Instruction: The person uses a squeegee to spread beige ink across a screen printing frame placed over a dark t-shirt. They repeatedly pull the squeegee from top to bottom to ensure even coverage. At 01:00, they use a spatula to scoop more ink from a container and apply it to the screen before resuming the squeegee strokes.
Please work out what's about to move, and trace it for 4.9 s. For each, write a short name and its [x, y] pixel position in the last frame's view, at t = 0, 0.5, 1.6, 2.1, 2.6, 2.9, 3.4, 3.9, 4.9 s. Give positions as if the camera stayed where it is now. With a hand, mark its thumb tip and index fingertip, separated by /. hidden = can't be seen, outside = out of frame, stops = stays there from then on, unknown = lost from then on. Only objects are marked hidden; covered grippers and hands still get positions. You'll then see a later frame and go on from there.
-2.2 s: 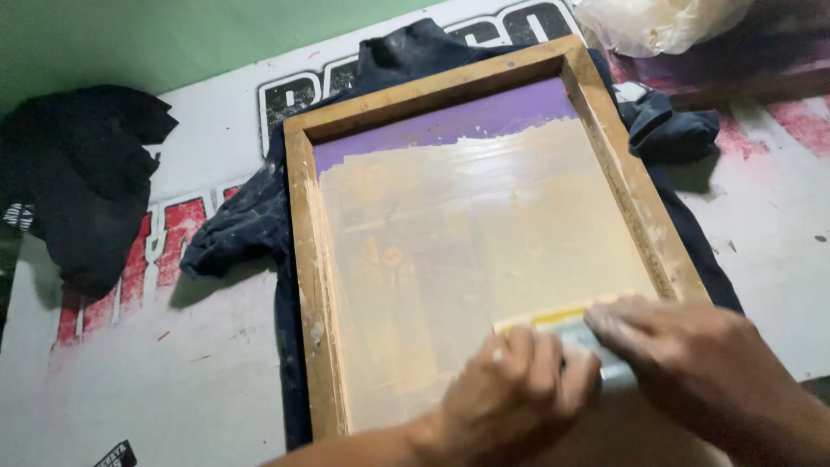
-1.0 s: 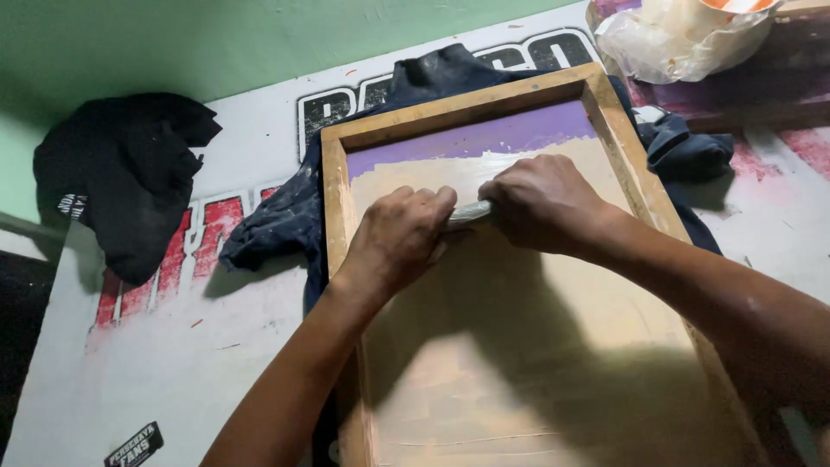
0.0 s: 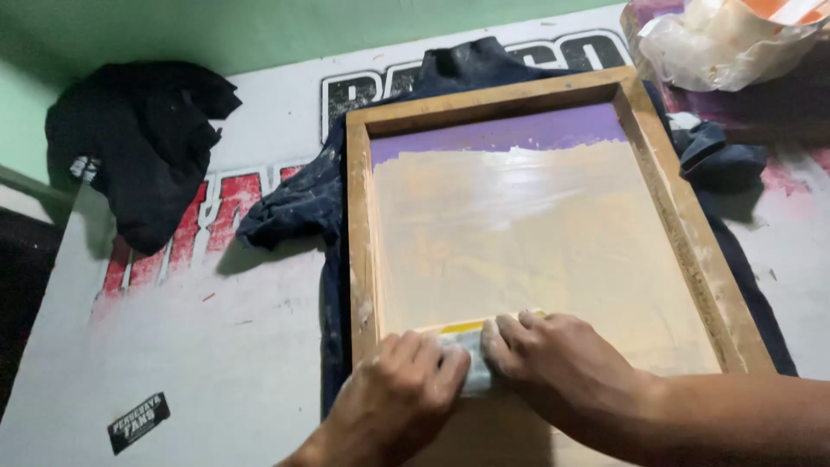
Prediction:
small metal squeegee with yellow blade: [469, 355] [409, 228] [478, 378] [423, 188] [472, 331] [453, 295] [425, 233] [453, 307] [432, 261]
left hand: [462, 376]/[451, 362] [383, 254]/[392, 217] [467, 394]/[453, 372] [394, 220]/[406, 184] [458, 337]/[445, 339] [419, 326]/[426, 320] [387, 260]/[407, 232] [419, 326]/[429, 305] [397, 289]/[415, 262]
right hand: [515, 358]/[509, 353] [458, 223]/[458, 230] [519, 374]/[520, 373] [455, 182]/[460, 190] [514, 327]/[492, 312] [486, 309]/[463, 270] [469, 237]/[461, 230] [496, 304]/[471, 284] [480, 261]/[469, 253]

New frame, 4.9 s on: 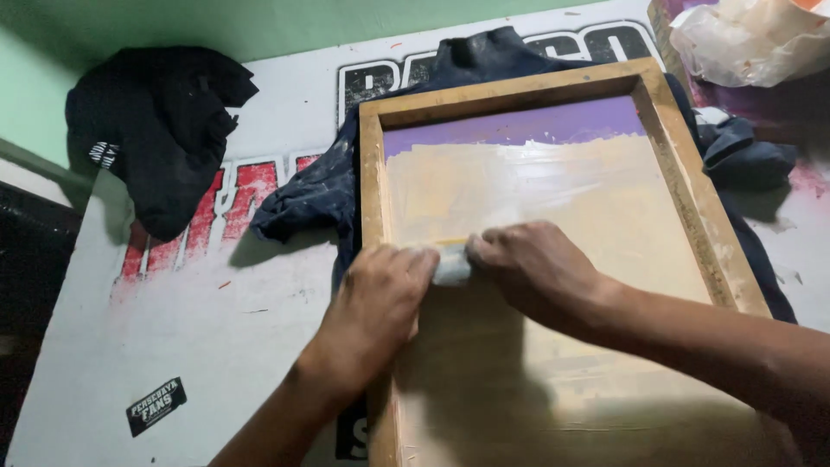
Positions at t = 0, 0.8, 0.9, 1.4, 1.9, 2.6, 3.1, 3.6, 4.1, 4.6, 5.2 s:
small metal squeegee with yellow blade: [450, 263] [568, 386] [584, 359] [622, 356] [622, 293] [621, 264] [627, 256] [635, 344] [608, 261] [629, 194] [636, 333]
left hand: [415, 291]/[433, 265] [532, 388]/[531, 406] [559, 374]/[550, 371] [581, 390]/[593, 380] [572, 316]/[588, 299] [595, 267]/[583, 270] [620, 274]/[608, 249] [625, 352]/[612, 361] [586, 274]/[595, 262] [603, 196]/[605, 187] [652, 351]/[608, 326]
right hand: [498, 264]/[487, 256] [618, 400]/[578, 362] [628, 355]/[588, 333] [677, 362]/[622, 332] [660, 306]/[626, 272] [668, 273]/[620, 247] [672, 260]/[625, 226] [683, 365]/[634, 324] [643, 282]/[613, 246] [647, 230]/[630, 191] [654, 333]/[630, 319]

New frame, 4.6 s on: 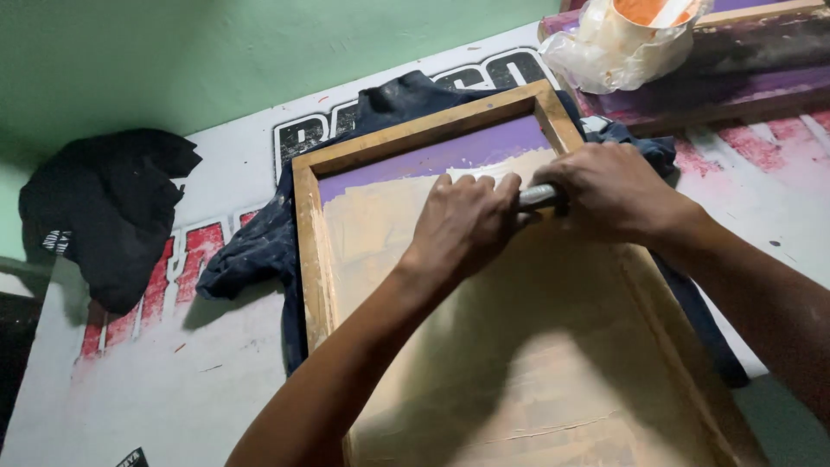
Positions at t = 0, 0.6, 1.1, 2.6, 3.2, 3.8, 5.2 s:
small metal squeegee with yellow blade: [536, 196] [558, 323] [524, 366] [473, 331] [452, 379] [411, 386] [455, 388]
left hand: [507, 202]/[508, 194] [565, 340]/[528, 322] [508, 374]/[494, 398] [460, 343]/[445, 334] [449, 382]/[422, 383] [402, 384]/[393, 398] [432, 389]/[428, 408]
right hand: [563, 225]/[542, 192] [580, 321]/[558, 311] [561, 379]/[528, 351] [503, 326]/[503, 327] [502, 372]/[489, 371] [449, 386]/[441, 373] [497, 399]/[467, 368]

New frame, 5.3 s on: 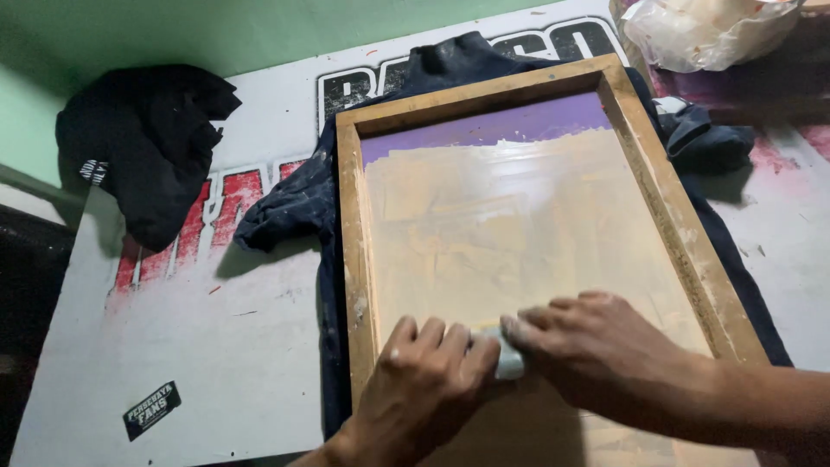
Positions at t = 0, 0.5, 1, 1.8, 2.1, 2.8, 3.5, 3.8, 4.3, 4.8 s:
small metal squeegee with yellow blade: [503, 353] [521, 331] [558, 228] [611, 275] [629, 312] [623, 345] [551, 369] [497, 203] [528, 318] [500, 340]
left hand: [500, 351]/[479, 356] [509, 339]/[505, 336] [536, 239]/[543, 242] [591, 285]/[588, 275] [630, 325]/[605, 310] [600, 351]/[593, 337] [523, 356]/[527, 367] [476, 221]/[474, 206] [509, 339]/[505, 319] [495, 353]/[482, 355]
right hand: [537, 353]/[514, 333] [560, 336]/[545, 332] [588, 241]/[562, 213] [634, 280]/[595, 262] [658, 316]/[606, 288] [660, 355]/[607, 315] [599, 386]/[557, 345] [526, 207]/[518, 200] [575, 336]/[551, 315] [545, 343]/[529, 329]

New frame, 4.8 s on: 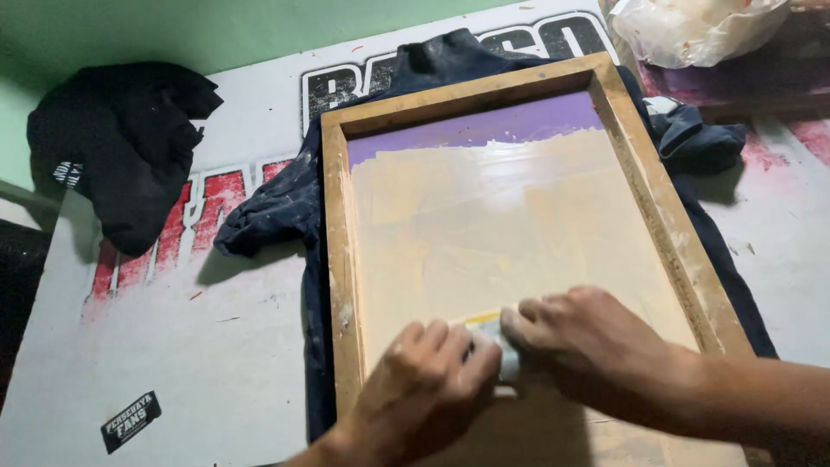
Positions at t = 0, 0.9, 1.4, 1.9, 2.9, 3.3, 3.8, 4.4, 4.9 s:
small metal squeegee with yellow blade: [497, 348] [583, 366] [585, 295] [572, 180] [579, 233] [605, 354] [570, 197] [576, 218] [650, 283]
left hand: [491, 363]/[478, 365] [589, 402]/[549, 368] [603, 328]/[571, 315] [562, 197]/[543, 177] [575, 251]/[554, 226] [612, 453]/[567, 337] [490, 304]/[521, 287] [487, 305]/[522, 279] [569, 302]/[557, 300]
right hand: [542, 350]/[526, 335] [591, 373]/[573, 352] [628, 308]/[586, 276] [581, 184]/[565, 166] [601, 226]/[591, 232] [643, 365]/[614, 345] [584, 198]/[571, 186] [589, 218]/[570, 177] [662, 290]/[659, 212]

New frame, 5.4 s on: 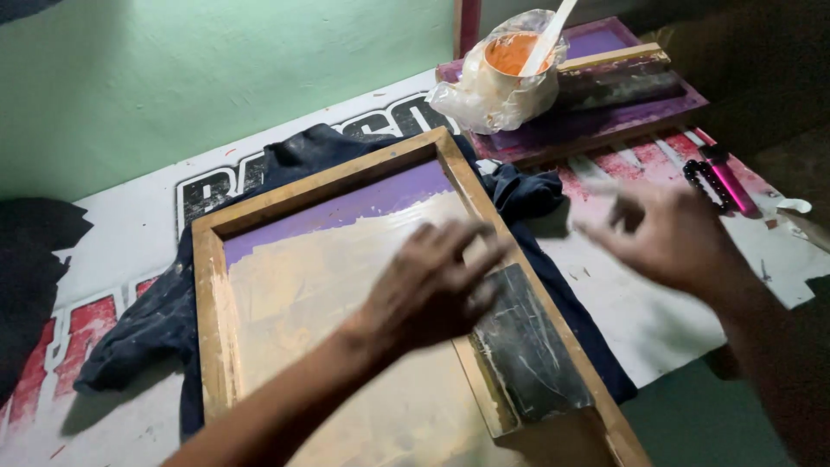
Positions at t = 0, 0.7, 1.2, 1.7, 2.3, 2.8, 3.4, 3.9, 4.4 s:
orange ink container wrapped in plastic: [512, 80] [522, 66] [652, 216] [666, 254] [700, 240] [682, 262] [685, 270] stops
white plastic spatula: [549, 36] [549, 36] [549, 36] [711, 253] [763, 285] [746, 305] [748, 317] [725, 325] [760, 318]
left hand: [505, 284]/[511, 246] [508, 115]/[495, 58] [622, 270]/[588, 199] [600, 314]/[602, 234] [644, 346]/[649, 180] [630, 336]/[651, 209] [627, 330]/[649, 240] [635, 329]/[646, 249] [629, 331]/[645, 248]
right hand: [580, 231]/[584, 187] [508, 113]/[534, 59] [624, 281]/[659, 216] [725, 246]/[723, 189] [775, 246]/[753, 264] [802, 286]/[793, 287] [712, 282]/[703, 281] [696, 297]/[691, 295] [734, 291]/[728, 289]

